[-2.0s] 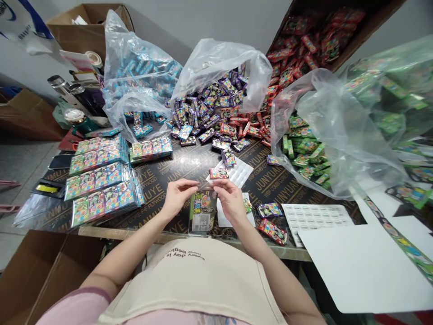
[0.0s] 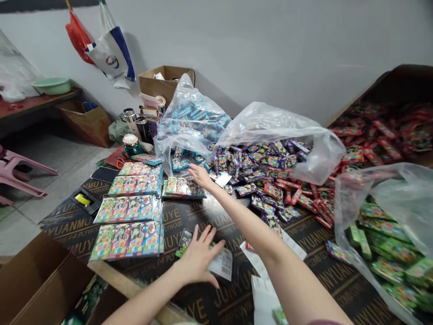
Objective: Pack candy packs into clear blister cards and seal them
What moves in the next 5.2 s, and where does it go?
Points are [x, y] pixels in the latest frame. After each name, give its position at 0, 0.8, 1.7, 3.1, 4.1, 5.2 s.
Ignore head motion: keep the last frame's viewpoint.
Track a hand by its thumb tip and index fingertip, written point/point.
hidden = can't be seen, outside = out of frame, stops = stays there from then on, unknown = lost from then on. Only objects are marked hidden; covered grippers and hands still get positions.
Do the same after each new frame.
clear blister card with green header: [205, 255] [207, 258] [207, 258] [207, 258] [206, 265] [207, 260]
handful of blue candy packs: hidden [194, 147] [211, 167] [234, 204] stops
blue candy pack: hidden hidden hidden hidden [231, 279] [249, 280]
left hand: [221, 287]/[223, 242] [224, 276]/[224, 239] [225, 280]/[224, 238] [226, 263]/[222, 233] [244, 281]/[234, 256] [221, 287]/[234, 244]
right hand: [190, 171]/[186, 167] [190, 152]/[196, 140] [206, 174]/[198, 163] [235, 201]/[236, 197] [239, 317]/[246, 282] [245, 303]/[261, 261]

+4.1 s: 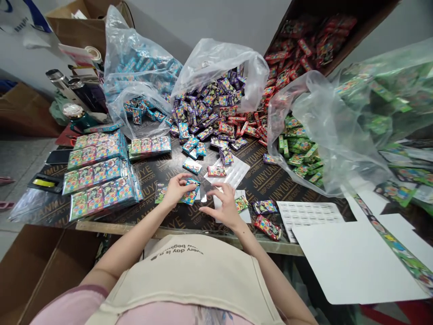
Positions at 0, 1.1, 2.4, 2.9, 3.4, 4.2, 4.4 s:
clear blister card with green header: [177, 193] [179, 191] [178, 193] [182, 194] [188, 192] [179, 194] [179, 194]
blue candy pack: [191, 191] [205, 188] hidden hidden hidden hidden hidden
purple candy pack: [226, 156] [226, 156] [213, 189] [207, 196] [205, 191] hidden hidden
red candy pack: [268, 227] [268, 227] [268, 227] [268, 227] [268, 227] [244, 214] [220, 200]
left hand: [199, 187]/[194, 178] [191, 202]/[193, 171] [201, 197]/[199, 179] [192, 207]/[193, 172] [195, 203]/[192, 171] [225, 212]/[226, 193] [222, 208]/[217, 209]
right hand: [198, 209]/[203, 190] [204, 202]/[212, 174] [207, 197]/[213, 175] [204, 213]/[206, 182] [203, 205]/[212, 176] [247, 215]/[241, 206] [222, 202]/[225, 187]

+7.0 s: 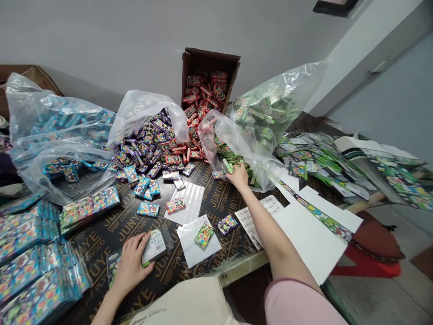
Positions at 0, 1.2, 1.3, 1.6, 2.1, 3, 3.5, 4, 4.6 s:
clear blister card with green header: [137, 256] [120, 268] [120, 268] [120, 268] [120, 268] [137, 259] [145, 276] stops
green candy pack: [229, 167] [167, 225] [166, 225] [164, 232] [159, 239] [160, 242] hidden hidden hidden
left hand: [148, 257]/[151, 233] [167, 227]/[166, 224] [166, 227]/[166, 227] [162, 233]/[164, 233] [156, 236]/[160, 237] [151, 263]/[143, 224] [136, 244]/[142, 245] [142, 244]/[141, 242] [147, 246]/[145, 249]
right hand: [228, 174]/[231, 168] [165, 242]/[169, 212] [163, 247]/[168, 212] [163, 254]/[163, 215] [161, 255]/[152, 220] [161, 259]/[159, 222] [151, 233]/[158, 225] [157, 236]/[156, 234] [162, 236]/[158, 236]

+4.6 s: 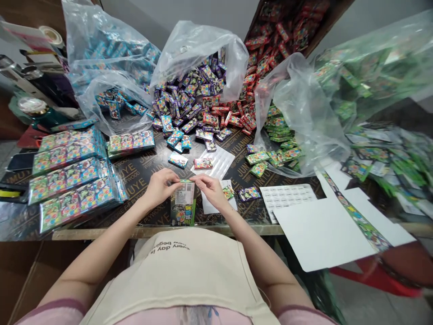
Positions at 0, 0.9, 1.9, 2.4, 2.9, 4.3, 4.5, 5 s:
clear blister card with green header: [183, 203] [184, 204] [180, 204] [173, 198] [184, 188] [166, 204] [170, 202] [128, 142]
left hand: [183, 183]/[180, 185] [180, 182]/[191, 182] [186, 185]/[180, 188] [171, 199]/[181, 183] [183, 198]/[191, 181] [179, 191]/[171, 178] [178, 193]/[175, 185] [148, 152]/[149, 135]
right hand: [198, 179]/[192, 180] [212, 184]/[209, 186] [182, 181]/[180, 167] [204, 183]/[204, 181] [207, 188]/[204, 191] [173, 183]/[180, 178] [179, 176]/[181, 169] [204, 173]/[202, 172]

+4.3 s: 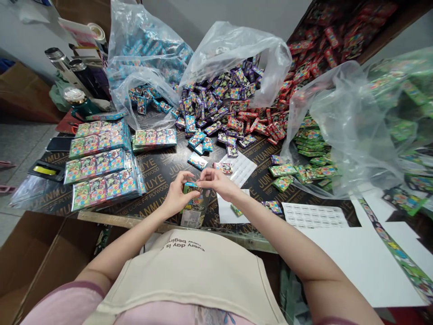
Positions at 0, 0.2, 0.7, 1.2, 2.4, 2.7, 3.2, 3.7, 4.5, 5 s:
clear blister card with green header: [194, 206] [195, 204] [156, 139] [154, 137] [160, 137] stops
left hand: [200, 194]/[193, 180] [199, 196]/[195, 187] [170, 150]/[173, 134] [170, 148]/[178, 131] [186, 202]/[194, 178] [194, 207]/[196, 182] [202, 203]/[202, 183] [213, 193]/[213, 181] [327, 253]/[337, 242] unknown
right hand: [196, 185]/[202, 181] [202, 179]/[203, 171] [228, 179]/[225, 177] [245, 189]/[239, 187] [284, 194]/[285, 189] [329, 195]/[329, 190] [250, 156]/[253, 150] [356, 185]/[346, 182] outside outside

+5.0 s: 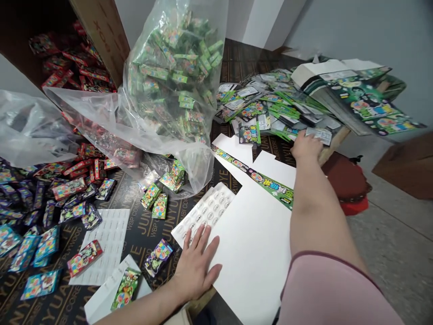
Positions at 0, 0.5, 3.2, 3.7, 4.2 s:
stack of empty clear blister cards: [311, 135] hidden [120, 208] stops
clear blister card with green header: hidden hidden [271, 288] outside outside

